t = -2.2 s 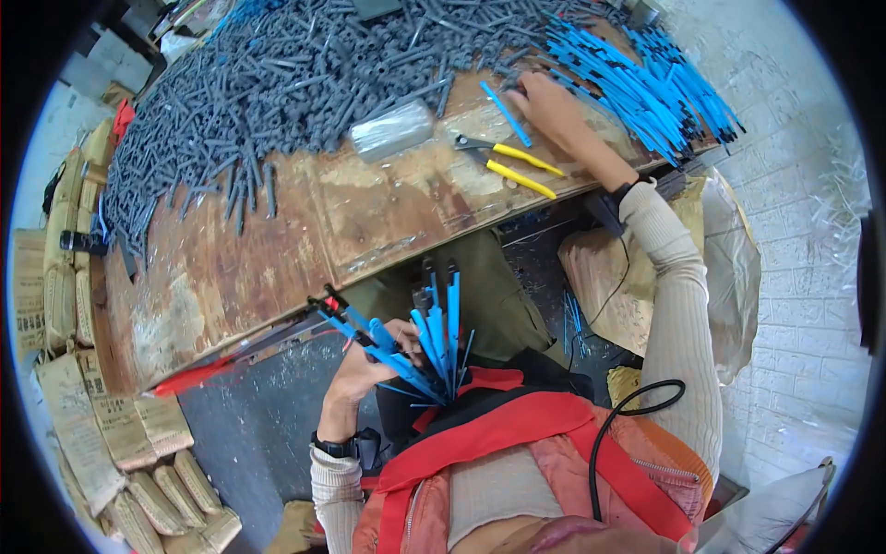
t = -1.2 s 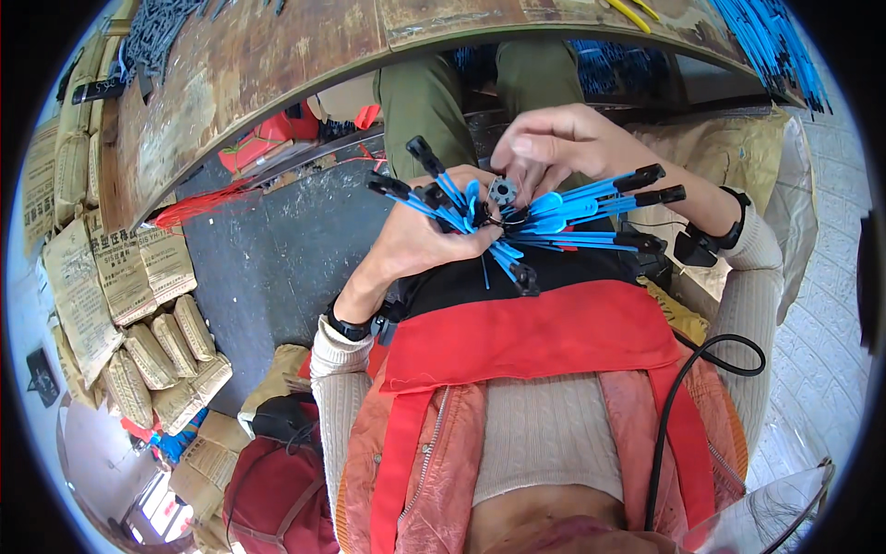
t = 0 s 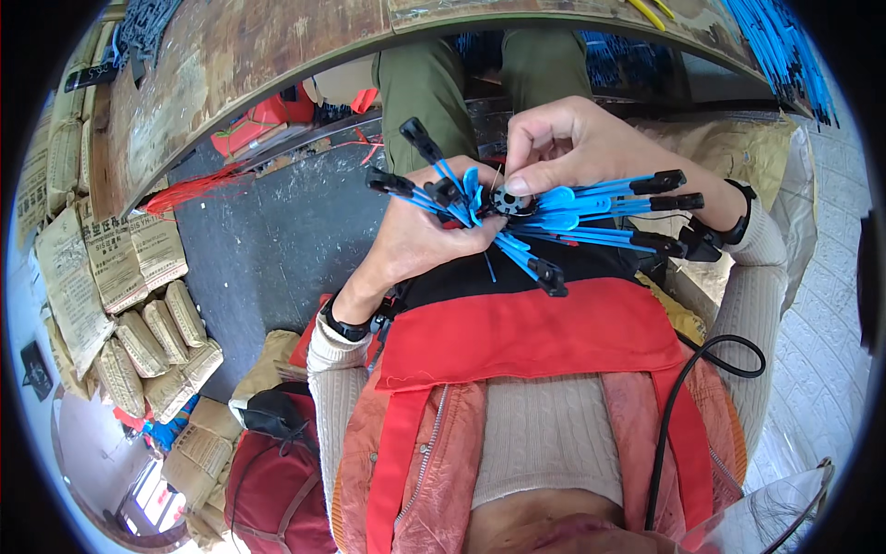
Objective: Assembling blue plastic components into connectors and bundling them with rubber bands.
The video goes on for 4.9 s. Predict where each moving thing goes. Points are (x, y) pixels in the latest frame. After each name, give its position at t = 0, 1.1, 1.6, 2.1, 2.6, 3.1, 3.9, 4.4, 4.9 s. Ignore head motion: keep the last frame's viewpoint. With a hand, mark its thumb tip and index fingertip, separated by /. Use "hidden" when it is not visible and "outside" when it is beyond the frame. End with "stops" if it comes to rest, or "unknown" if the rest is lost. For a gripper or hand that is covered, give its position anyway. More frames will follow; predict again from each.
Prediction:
bundle of blue ribs with black tips: (515, 219) (496, 225) (493, 232) (487, 136) (488, 119) (495, 149) (487, 138) (475, 101) (460, 135)
gray notched hub connector: (511, 199) (495, 213) (494, 226) (493, 126) (484, 119) (493, 150) (475, 146) hidden hidden
yellow-handled pliers: (648, 11) (648, 11) (648, 11) (648, 11) (648, 11) (648, 11) (648, 11) outside outside
left hand: (502, 222)/(499, 193) (467, 221)/(481, 201) (476, 222)/(471, 207) (464, 151)/(458, 132) (499, 154)/(470, 117) (505, 178)/(493, 145) (499, 160)/(482, 135) (481, 108)/(473, 91) (475, 139)/(468, 139)
right hand: (514, 194)/(521, 187) (504, 237)/(498, 195) (510, 249)/(489, 208) (493, 159)/(488, 129) (480, 135)/(486, 106) (559, 117)/(518, 109) (510, 156)/(507, 162) (617, 3)/outside outside

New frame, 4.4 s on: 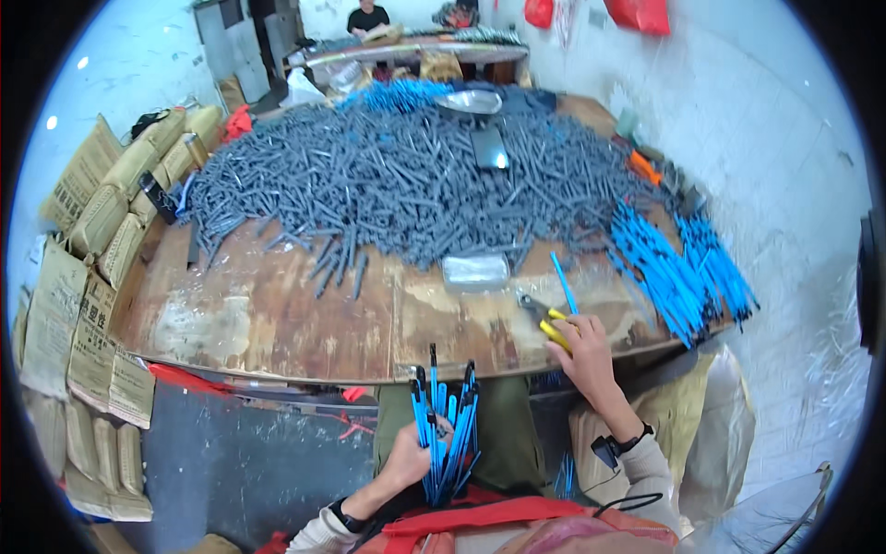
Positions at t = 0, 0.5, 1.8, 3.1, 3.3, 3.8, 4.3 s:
bundle of blue ribs with black tips: (446, 432) (434, 456) (432, 519) (398, 477) (404, 476) (407, 485) (419, 480)
gray notched hub connector: hidden hidden (425, 513) (384, 476) (392, 479) (392, 485) (403, 491)
yellow-handled pliers: (550, 321) (578, 355) (469, 524) (415, 484) (436, 500) (434, 500) (455, 503)
left hand: (449, 438)/(445, 425) (443, 462)/(438, 460) (451, 532)/(454, 504) (413, 491)/(411, 461) (413, 499)/(415, 472) (417, 506)/(416, 486) (428, 509)/(420, 489)
right hand: (553, 342)/(562, 326) (564, 342)/(558, 332) (504, 513)/(480, 491) (455, 491)/(449, 466) (459, 525)/(466, 506) (453, 507)/(463, 500) (464, 510)/(471, 484)

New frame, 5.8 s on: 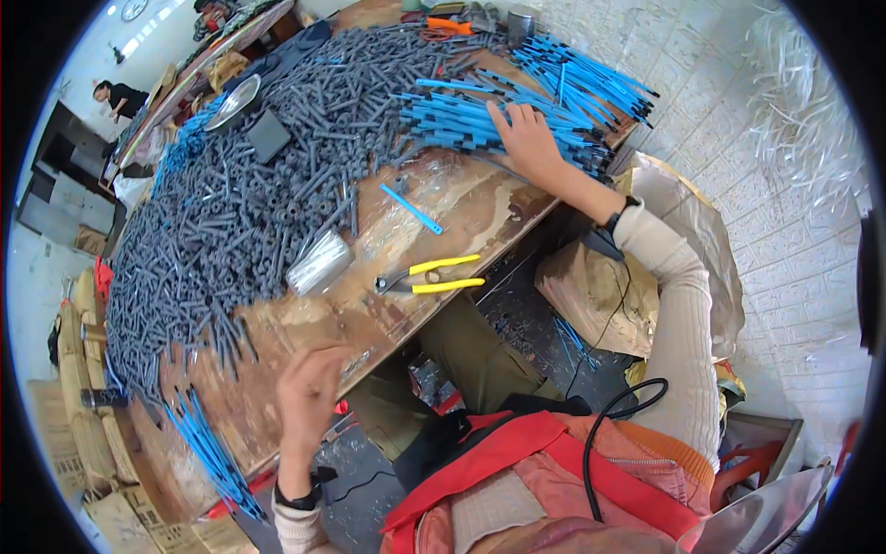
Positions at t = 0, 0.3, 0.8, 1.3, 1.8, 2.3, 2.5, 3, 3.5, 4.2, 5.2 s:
bunch of loose blue ribs with black tips: hidden hidden hidden (459, 325) (428, 441) (411, 405) (409, 392) (382, 373) (386, 363) (368, 369) (354, 392)
large pile of blue ribs: (501, 122) (487, 161) stops
left hand: (333, 364)/(339, 352) (393, 386)/(400, 377) (397, 400)/(401, 392) (360, 384)/(361, 351) (382, 422)/(369, 396) (382, 398)/(375, 382) (373, 381)/(374, 369) (364, 369)/(363, 361) (355, 339)/(354, 310) (318, 333)/(322, 328) (341, 365)/(331, 355)
right hand: (492, 159)/(490, 110) (472, 200)/(467, 160) (488, 113)/(485, 105) (473, 305)/(452, 291) (431, 447)/(422, 441) (414, 410)/(414, 409) (412, 395)/(410, 395) (535, 184)/(531, 172) (493, 225)/(480, 206) (485, 346)/(453, 341) (441, 111)/(439, 104)

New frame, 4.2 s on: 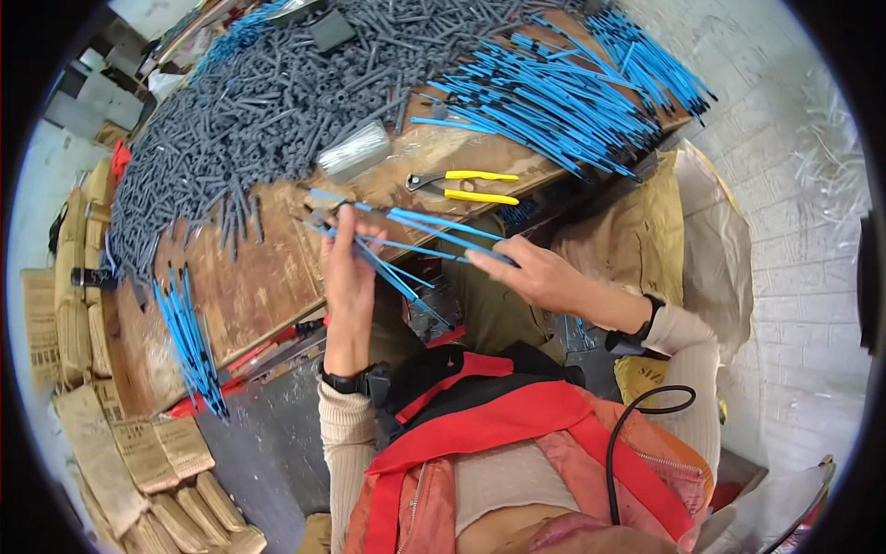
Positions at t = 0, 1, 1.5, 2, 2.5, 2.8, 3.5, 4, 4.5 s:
bunch of loose blue ribs with black tips: (381, 263) (361, 283) (380, 286) (399, 259) (410, 260) (405, 250) (415, 259) (398, 275) (405, 262)
left hand: (340, 213)/(345, 211) (355, 250)/(347, 238) (345, 247)/(345, 228) (372, 226)/(373, 219) (396, 209)/(400, 194) (390, 213)/(391, 201) (390, 219)/(394, 204) (386, 239)/(379, 211) (380, 230)/(382, 220)
right hand: (507, 268)/(478, 250) (519, 41)/(517, 36) (468, 147)/(461, 147) (480, 139)/(478, 123) (480, 86)/(481, 77) (442, 220)/(438, 207) (487, 38)/(491, 30) (478, 188)/(469, 180) (498, 122)/(501, 111)

